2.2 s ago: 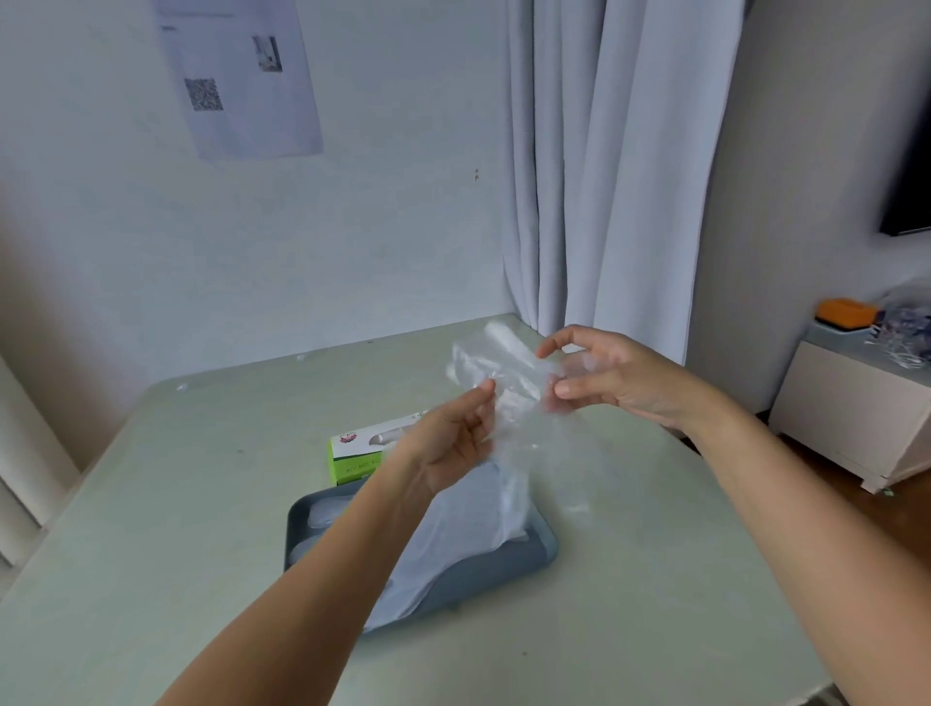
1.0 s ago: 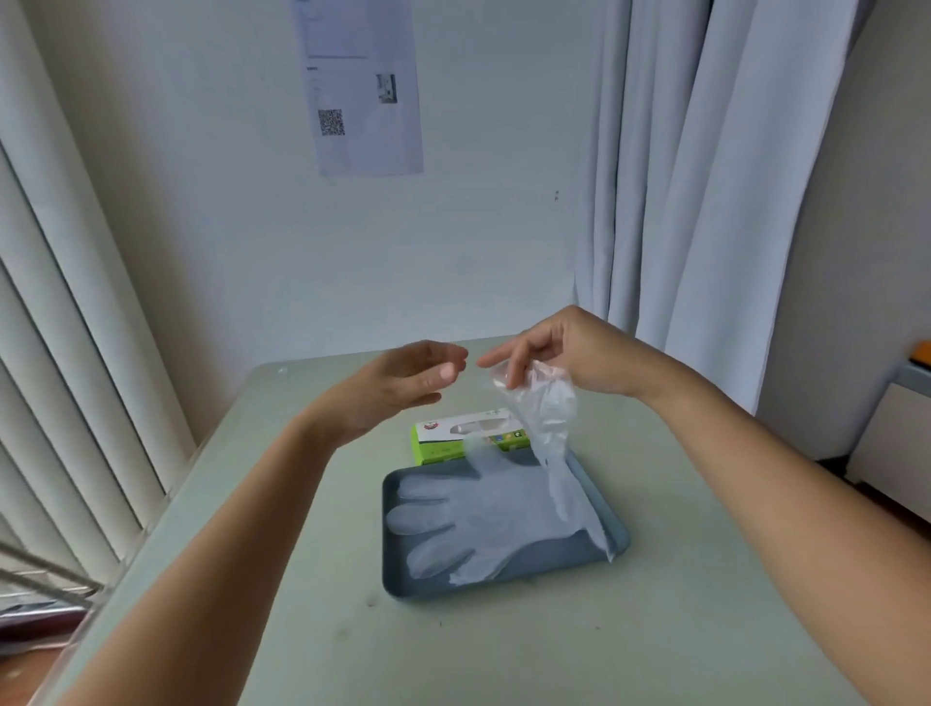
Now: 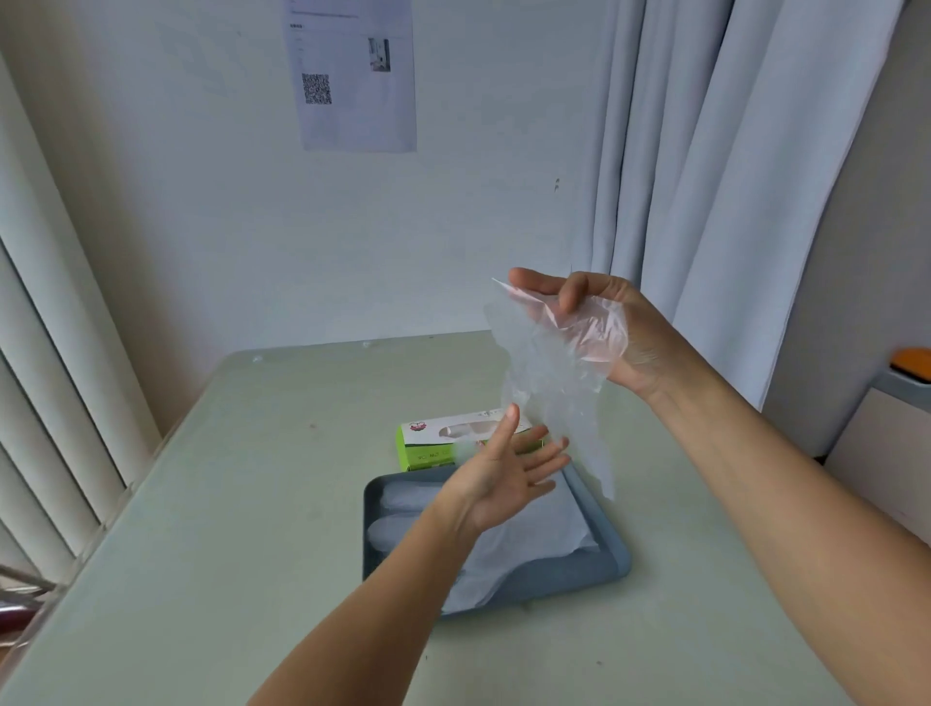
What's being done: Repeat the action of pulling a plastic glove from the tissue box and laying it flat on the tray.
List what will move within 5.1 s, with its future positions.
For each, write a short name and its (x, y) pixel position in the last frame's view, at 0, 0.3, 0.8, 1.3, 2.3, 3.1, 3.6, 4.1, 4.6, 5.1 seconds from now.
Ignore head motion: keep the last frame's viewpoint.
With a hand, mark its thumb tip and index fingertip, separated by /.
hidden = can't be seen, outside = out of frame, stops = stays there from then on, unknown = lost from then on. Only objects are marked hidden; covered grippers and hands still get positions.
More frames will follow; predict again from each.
clear plastic glove: (557, 371) (570, 379) (467, 440) (474, 519) (516, 524) (482, 529) stops
left hand: (524, 398)/(553, 429) (497, 388)/(542, 401) (381, 399)/(386, 407) (407, 474)/(410, 478) (512, 534)/(509, 484) (477, 586)/(461, 491) (440, 574)/(428, 490) (458, 452)/(436, 425) (460, 456)/(434, 417) (459, 456)/(430, 411)
right hand: (553, 312)/(565, 318) (575, 313)/(591, 320) (537, 420)/(531, 414) (566, 492)/(547, 497) (595, 480)/(566, 499) (501, 560)/(507, 479) (516, 540)/(521, 475) (452, 425)/(487, 424) (443, 436)/(466, 421) (447, 438)/(466, 425)

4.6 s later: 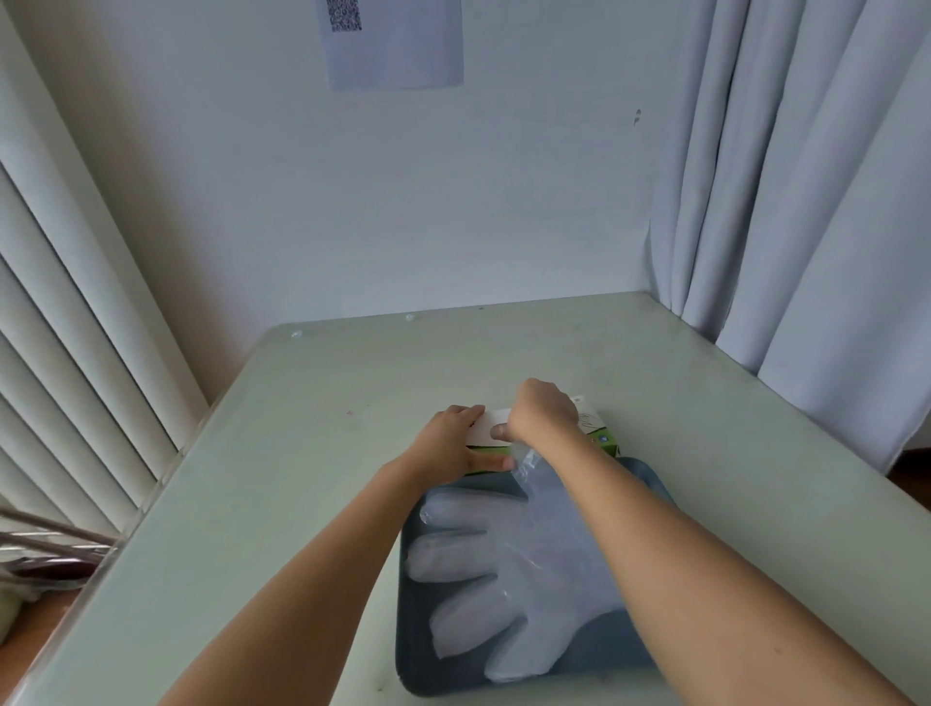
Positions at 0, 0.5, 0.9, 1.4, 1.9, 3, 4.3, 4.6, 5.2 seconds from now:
clear plastic glove: hidden hidden hidden (513, 425) (508, 423) (557, 336) (559, 464) (612, 514) (649, 629)
left hand: (516, 461)/(484, 409) (514, 460)/(479, 401) (512, 460)/(478, 402) (512, 458)/(478, 402) (513, 456)/(478, 402) (516, 374)/(518, 369) (473, 434)/(462, 371) (540, 448)/(508, 360) (630, 511)/(603, 530)
right hand: (495, 433)/(522, 415) (500, 435)/(523, 421) (499, 433)/(525, 423) (528, 415)/(536, 421) (503, 422)/(504, 421) (575, 297)/(569, 305) (666, 454)/(642, 456) (628, 421)/(613, 444) (633, 518)/(646, 484)

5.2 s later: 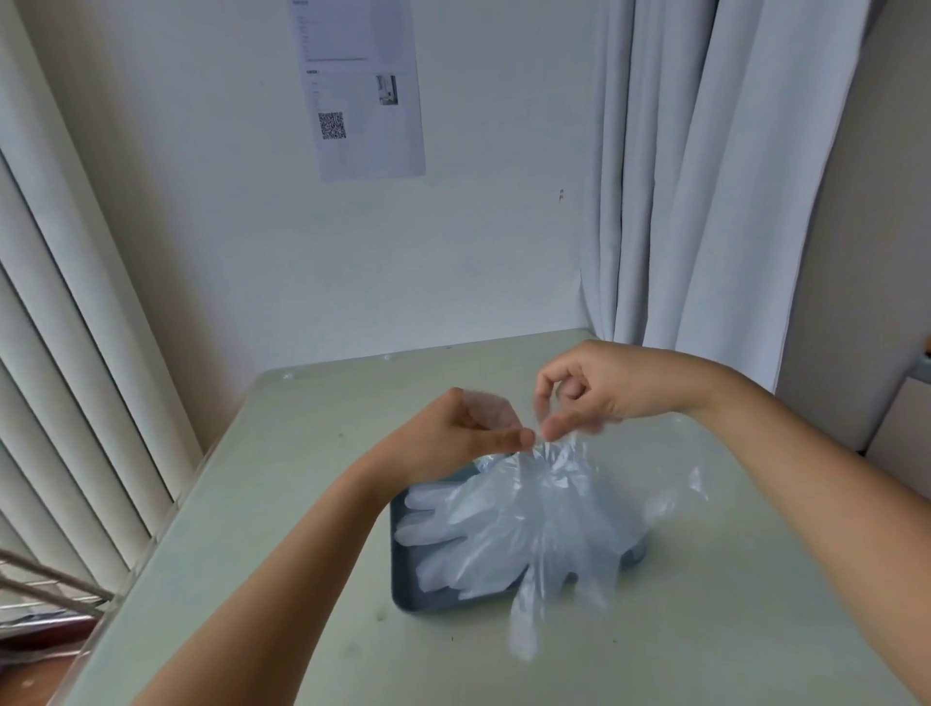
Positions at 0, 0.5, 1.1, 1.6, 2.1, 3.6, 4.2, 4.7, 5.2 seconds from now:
clear plastic glove: (550, 509) (511, 497) (503, 521) (528, 516) (539, 512) (508, 524) stops
left hand: (535, 440)/(521, 455) (482, 440)/(469, 455) (467, 475)/(461, 462) (534, 515)/(519, 473) (545, 537)/(526, 480) (467, 517)/(444, 489) (471, 455)/(452, 416) (475, 460)/(456, 425) (472, 455)/(451, 411)
right hand: (531, 436)/(543, 424) (554, 442)/(555, 443) (568, 482)/(573, 483) (565, 489)/(568, 482) (594, 465)/(587, 459) (530, 484)/(542, 460) (493, 422)/(476, 434) (476, 432)/(480, 436) (478, 427)/(483, 433)

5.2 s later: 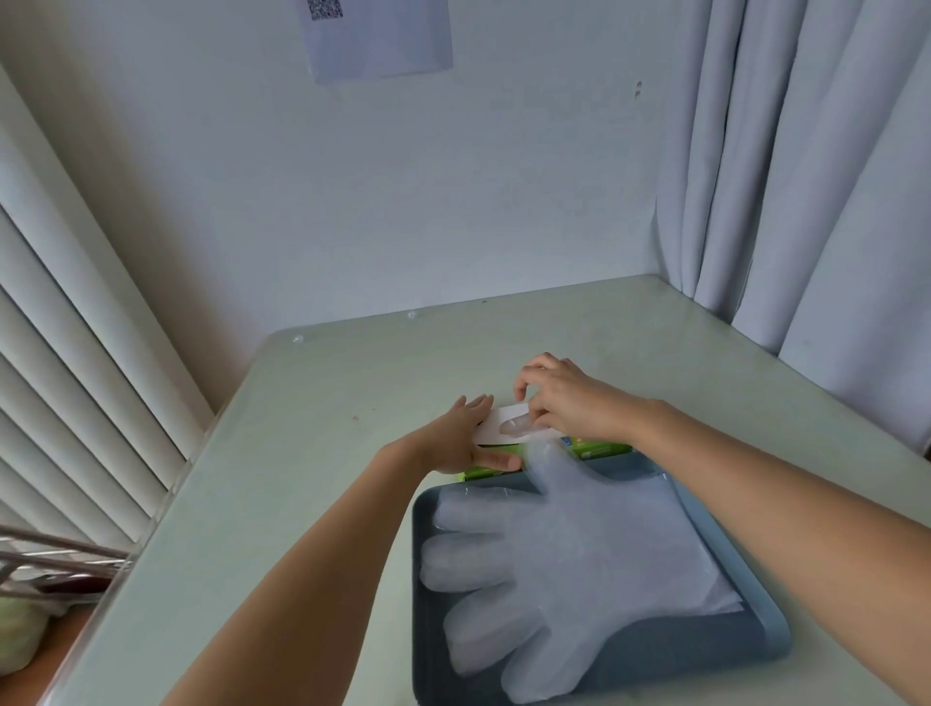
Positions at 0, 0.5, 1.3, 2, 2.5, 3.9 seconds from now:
clear plastic glove: hidden (537, 418) (531, 418) (518, 419) stops
right hand: (526, 416)/(533, 423) (543, 392)/(549, 399) (537, 408)/(545, 410) (531, 424)/(509, 429) (527, 417)/(531, 420) (529, 406)/(530, 412)

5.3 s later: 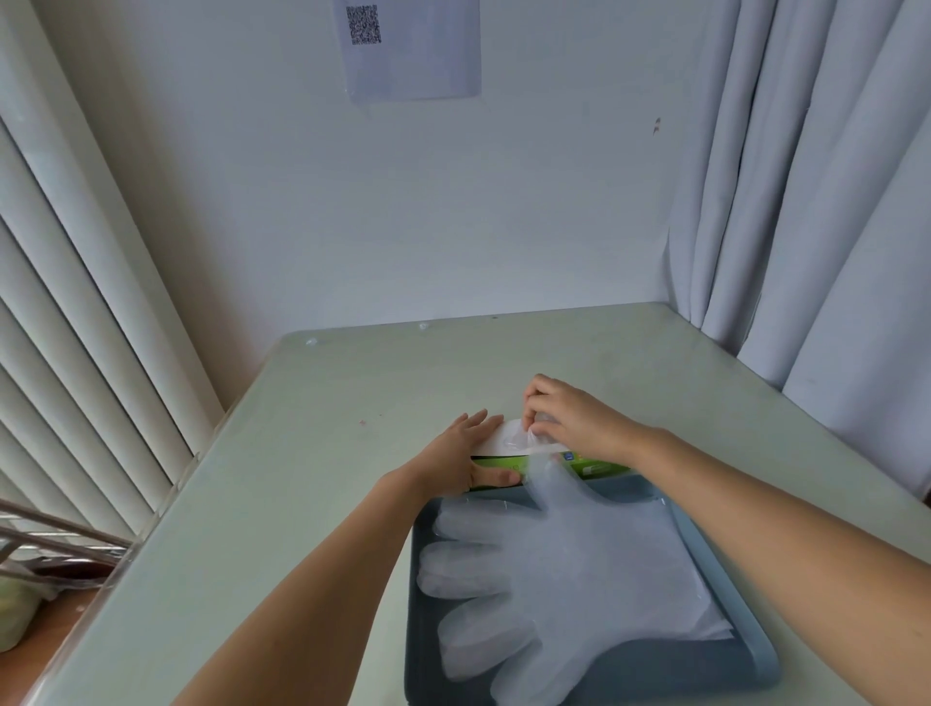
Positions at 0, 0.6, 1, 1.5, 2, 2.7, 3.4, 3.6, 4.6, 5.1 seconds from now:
clear plastic glove: (519, 434) (524, 426) (535, 410) (599, 330) (643, 468) (586, 480) (531, 563) (539, 573) (549, 563) (589, 567)
left hand: (521, 473)/(501, 409) (520, 473)/(501, 409) (523, 475)/(506, 416) (520, 459)/(497, 405) (580, 377)/(581, 387) (437, 416)/(442, 442) (450, 427)/(551, 506) (529, 516)/(565, 508) (470, 550)/(471, 525) (579, 554)/(581, 494)
right hand: (529, 425)/(528, 432) (536, 423)/(512, 409) (532, 371)/(526, 381) (610, 275)/(605, 294) (641, 362)/(620, 395) (641, 453)/(635, 459) (628, 576)/(592, 603) outside/(583, 663) (631, 518)/(635, 536) (637, 519)/(625, 525)

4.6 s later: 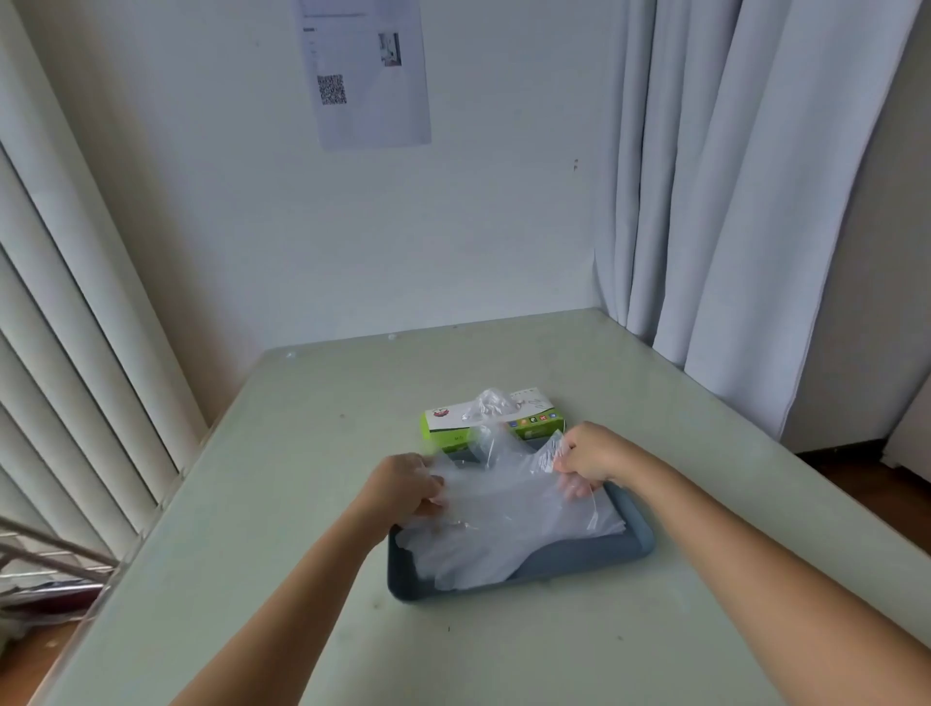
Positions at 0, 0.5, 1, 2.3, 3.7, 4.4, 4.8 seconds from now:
clear plastic glove: (498, 502) (529, 504) (539, 501) (514, 496) (505, 512) stops
clear plastic glove: (492, 402) (492, 402) (492, 402) (492, 402) (472, 410) stops
left hand: (435, 493)/(435, 479) (518, 488)/(519, 446) (533, 498)/(522, 461) (528, 505)/(515, 467) (470, 425)/(459, 404) (477, 424)/(469, 402) (477, 424)/(469, 401)
right hand: (558, 464)/(561, 474) (563, 464)/(557, 472) (566, 457)/(572, 466) (537, 501)/(532, 461) (490, 409)/(485, 405) (475, 417)/(488, 418) (477, 408)/(491, 413)

